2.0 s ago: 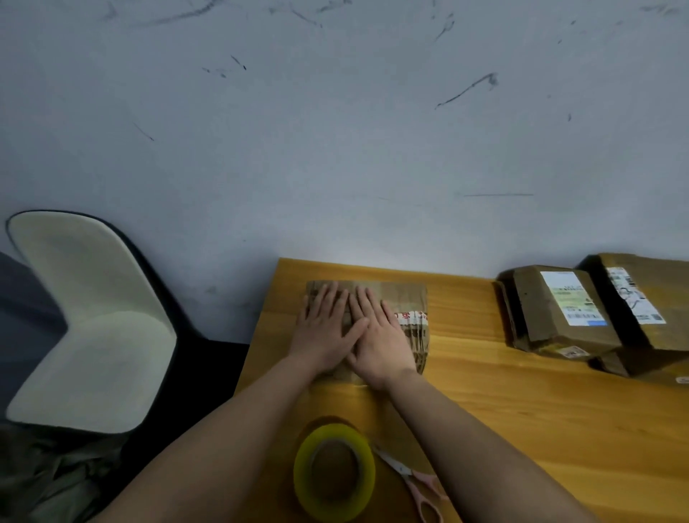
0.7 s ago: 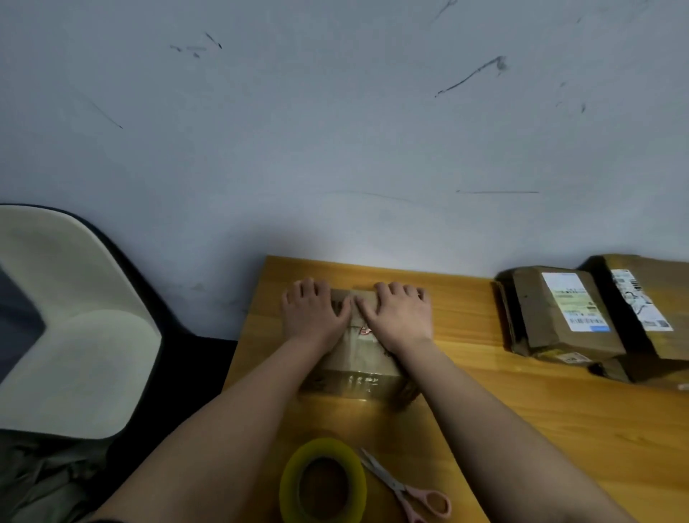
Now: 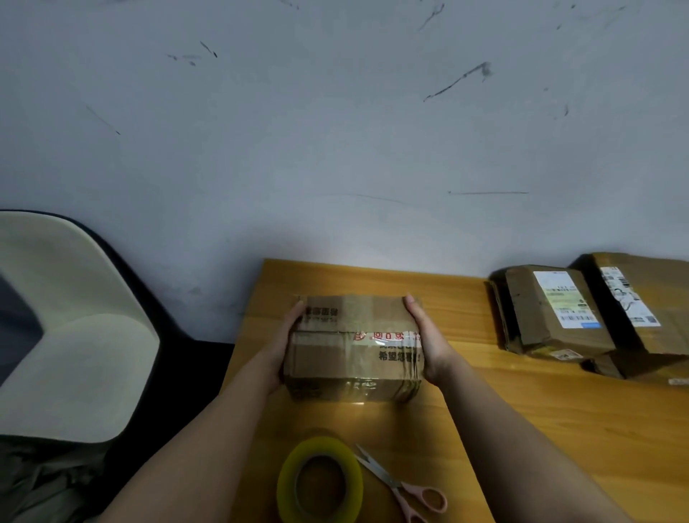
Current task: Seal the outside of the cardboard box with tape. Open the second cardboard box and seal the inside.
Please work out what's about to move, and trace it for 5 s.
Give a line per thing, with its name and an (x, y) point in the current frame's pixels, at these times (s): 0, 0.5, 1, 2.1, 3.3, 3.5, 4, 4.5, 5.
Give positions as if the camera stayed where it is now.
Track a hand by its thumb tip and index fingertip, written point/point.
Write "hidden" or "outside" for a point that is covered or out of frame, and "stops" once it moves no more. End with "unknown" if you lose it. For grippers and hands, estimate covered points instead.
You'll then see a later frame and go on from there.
taped cardboard box with red print: (353, 347) (357, 349) (347, 336) (269, 274) stops
left hand: (309, 303)/(328, 322) (262, 352)/(254, 359) (353, 346)/(333, 348) (235, 280)/(243, 290) (405, 386)/(383, 345) (478, 365)/(445, 329) (566, 357)/(522, 352) (554, 317)/(534, 344) (556, 325)/(563, 341)
right hand: (400, 296)/(382, 319) (414, 299)/(411, 298) (398, 322)/(389, 332) (271, 295)/(293, 285) (512, 408)/(509, 403) (575, 381)/(588, 366) (604, 349)/(614, 354) (592, 329)/(586, 341) (596, 325)/(567, 333)

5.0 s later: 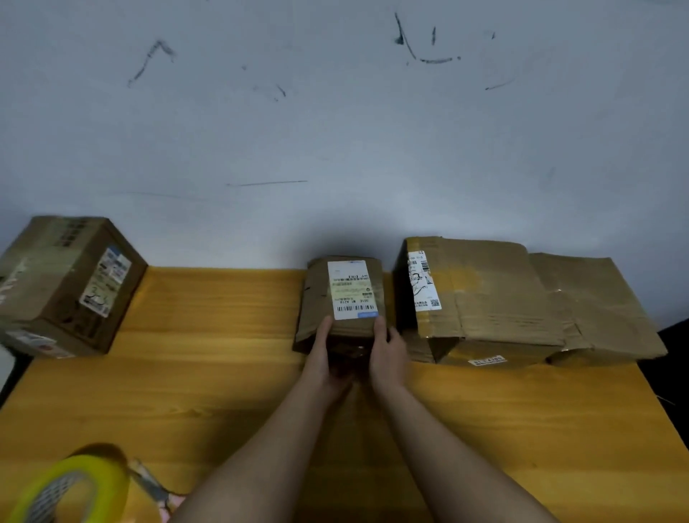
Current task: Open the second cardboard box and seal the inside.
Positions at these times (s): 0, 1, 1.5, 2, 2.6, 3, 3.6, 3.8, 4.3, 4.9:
small open cardboard box with shipping label: (343, 305) (142, 423) (85, 427) (110, 428) (156, 428) (155, 420) (102, 446) (74, 459) outside outside
yellow packing tape roll: (70, 494) (70, 494) (70, 494) (70, 494) (70, 494) (70, 494) (70, 494) (70, 494) (70, 494) (78, 516)
left hand: (339, 317)/(356, 332) (113, 460)/(147, 468) (84, 489)/(26, 461) outside/(60, 457) (99, 443)/(108, 414) (78, 431)/(86, 375) (128, 448)/(142, 430) (130, 442)/(146, 422) (128, 438)/(134, 408) (32, 519)/(52, 483)
right hand: (377, 314)/(368, 323) (178, 436)/(197, 434) (104, 464)/(122, 419) (100, 447)/(170, 404) (192, 442)/(212, 411) (197, 451)/(186, 396) (160, 445)/(167, 434) (150, 451)/(154, 443) (143, 437)/(154, 431) (95, 468)/(117, 427)

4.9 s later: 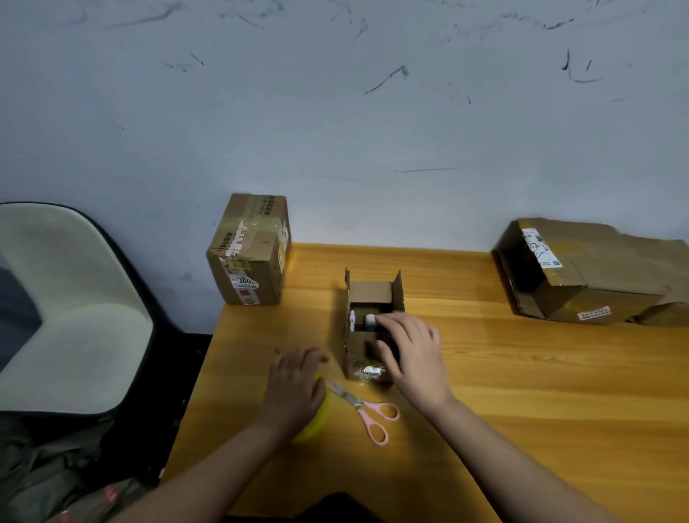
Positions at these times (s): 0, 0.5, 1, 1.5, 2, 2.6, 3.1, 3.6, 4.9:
yellow packing tape roll: (300, 410) (293, 400) (303, 392) (310, 363) (321, 351) (318, 347) (317, 343) (315, 337) (286, 356)
pink-handled scissors: (363, 407) (351, 400) (362, 408) stops
left hand: (323, 380)/(326, 361) (308, 424)/(303, 400) (308, 424)/(299, 374) (324, 391)/(318, 345) (339, 359)/(331, 339) (347, 356)/(334, 333) (345, 356)/(338, 330) (343, 346)/(334, 330) (307, 333)/(289, 335)
right hand: (381, 338)/(378, 320) (337, 409)/(340, 386) (313, 395)/(318, 336) (328, 366)/(330, 334) (340, 340)/(335, 321) (333, 324)/(334, 319) (330, 318)/(333, 317) (330, 319)/(333, 308) (313, 310)/(327, 313)

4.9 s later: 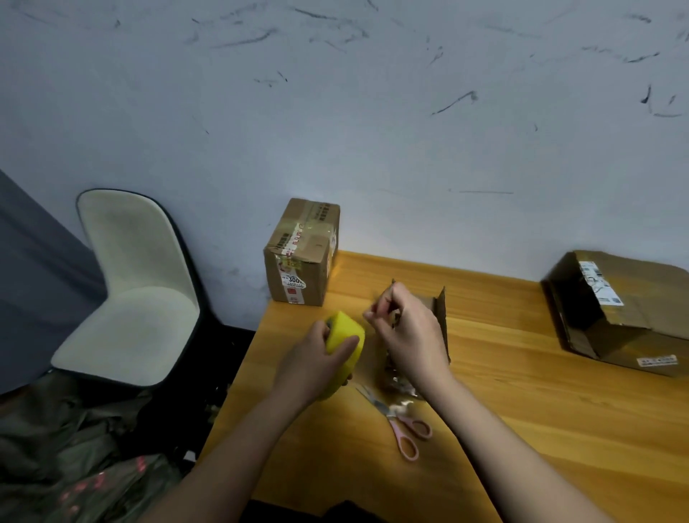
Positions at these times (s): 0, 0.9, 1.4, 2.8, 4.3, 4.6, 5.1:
yellow packing tape roll: (339, 350) (319, 392) (319, 412) (308, 411) (317, 411) (313, 414) (307, 424)
pink-handled scissors: (395, 417) (395, 417) (395, 417) (395, 417) (394, 423) (408, 416) (354, 405)
left hand: (357, 333)/(338, 334) (334, 364)/(320, 372) (326, 395)/(330, 402) (322, 358)/(324, 339) (316, 358)/(333, 372) (313, 358)/(330, 370) (317, 364)/(330, 380)
right hand: (367, 311)/(383, 315) (353, 314)/(356, 299) (334, 342)/(335, 331) (315, 340)/(312, 332) (404, 443)/(412, 432) (407, 451)/(414, 450) (360, 444)/(382, 408)

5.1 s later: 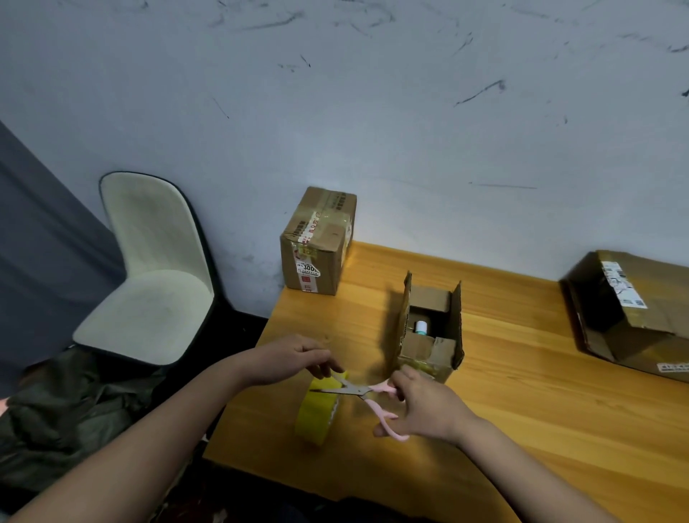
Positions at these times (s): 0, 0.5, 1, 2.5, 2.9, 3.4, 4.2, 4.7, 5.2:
yellow packing tape roll: (321, 408) (320, 405) (320, 404) (326, 402) (325, 402) (324, 405) (325, 400) (303, 422) (303, 422)
pink-handled scissors: (366, 393) (362, 388) (362, 387) (366, 380) (385, 379) (399, 432) stops
strip of clear tape: hidden hidden hidden (297, 350) (294, 351) (296, 357) (292, 347) (278, 332) (380, 356)
left hand: (332, 349)/(344, 366) (328, 348)/(342, 362) (328, 345)/(341, 360) (325, 405)/(299, 341) (324, 406)/(296, 343) (325, 414)/(298, 349) (323, 391)/(295, 339) (281, 334)/(299, 339) (360, 319)/(386, 361)
right hand: (372, 431)/(394, 397) (367, 412)/(395, 394) (366, 409)/(393, 388) (376, 394)/(389, 374) (397, 400)/(409, 382) (410, 441)/(422, 427) (333, 398)/(329, 394) (329, 424)/(326, 430) (392, 334)/(381, 356)

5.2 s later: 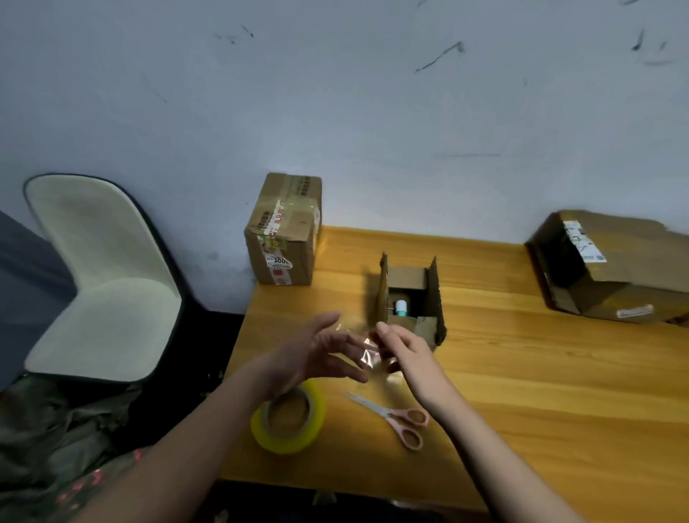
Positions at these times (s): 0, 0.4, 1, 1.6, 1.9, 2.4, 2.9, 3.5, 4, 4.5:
strip of clear tape: (366, 347) (403, 346) (408, 346) (415, 324) (406, 315) (474, 270) (450, 294) (440, 310) (429, 318) (422, 325)
left hand: (340, 313)/(373, 352) (403, 345)/(406, 352) (410, 358)/(413, 348) (422, 345)/(418, 324) (411, 337)/(395, 313) (394, 306)/(407, 296) (415, 317)/(424, 309) (411, 314)/(426, 314) (411, 312)/(420, 309) (409, 310)/(422, 308)
right hand: (376, 323)/(367, 347) (400, 321)/(400, 326) (414, 319)/(411, 321) (423, 299)/(421, 303) (410, 327)/(414, 298) (457, 301)/(469, 273) (444, 315)/(452, 291) (450, 322)/(453, 297) (441, 327)/(446, 296) (434, 331)/(432, 299)

